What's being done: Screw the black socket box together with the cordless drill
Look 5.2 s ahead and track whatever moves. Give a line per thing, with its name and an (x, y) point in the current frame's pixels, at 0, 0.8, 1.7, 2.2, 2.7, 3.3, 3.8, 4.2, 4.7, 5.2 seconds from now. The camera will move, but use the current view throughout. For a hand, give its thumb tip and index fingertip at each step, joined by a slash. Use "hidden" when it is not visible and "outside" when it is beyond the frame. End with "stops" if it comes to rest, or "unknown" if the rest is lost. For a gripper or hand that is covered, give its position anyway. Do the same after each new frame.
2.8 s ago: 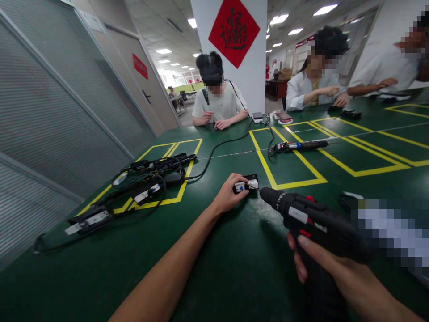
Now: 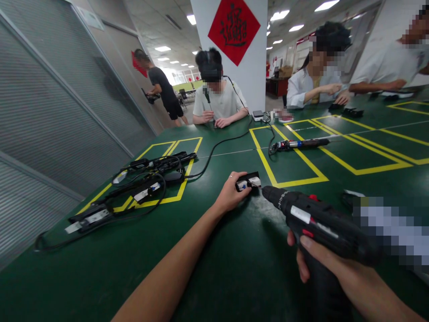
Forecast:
left hand: (250, 189)/(249, 175) (249, 191)/(249, 176) (249, 192)/(248, 177) (249, 192)/(248, 177) (249, 192)/(248, 177) (249, 191)/(248, 177) (249, 191)/(253, 183) stops

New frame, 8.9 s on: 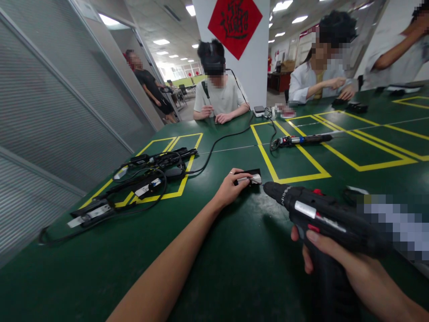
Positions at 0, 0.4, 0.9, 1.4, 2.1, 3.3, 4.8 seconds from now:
black cordless drill: (327, 224) (331, 227) (327, 238) (325, 233) stops
right hand: (309, 228)/(300, 239) (311, 231)/(301, 240) (306, 240)/(300, 252) (310, 237)/(302, 251) (308, 234)/(302, 253) (306, 235)/(301, 254) (307, 234)/(297, 249)

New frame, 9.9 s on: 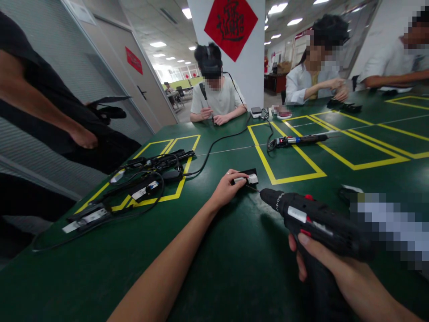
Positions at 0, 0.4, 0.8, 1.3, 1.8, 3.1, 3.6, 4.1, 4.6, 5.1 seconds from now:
right hand: (301, 233)/(293, 250) (301, 233)/(293, 249) (300, 231)/(292, 245) (300, 232)/(291, 245) (300, 232)/(292, 246) (300, 233)/(294, 251) (299, 233)/(291, 245) (301, 232)/(291, 244) (301, 233)/(291, 245) (300, 234)/(290, 239)

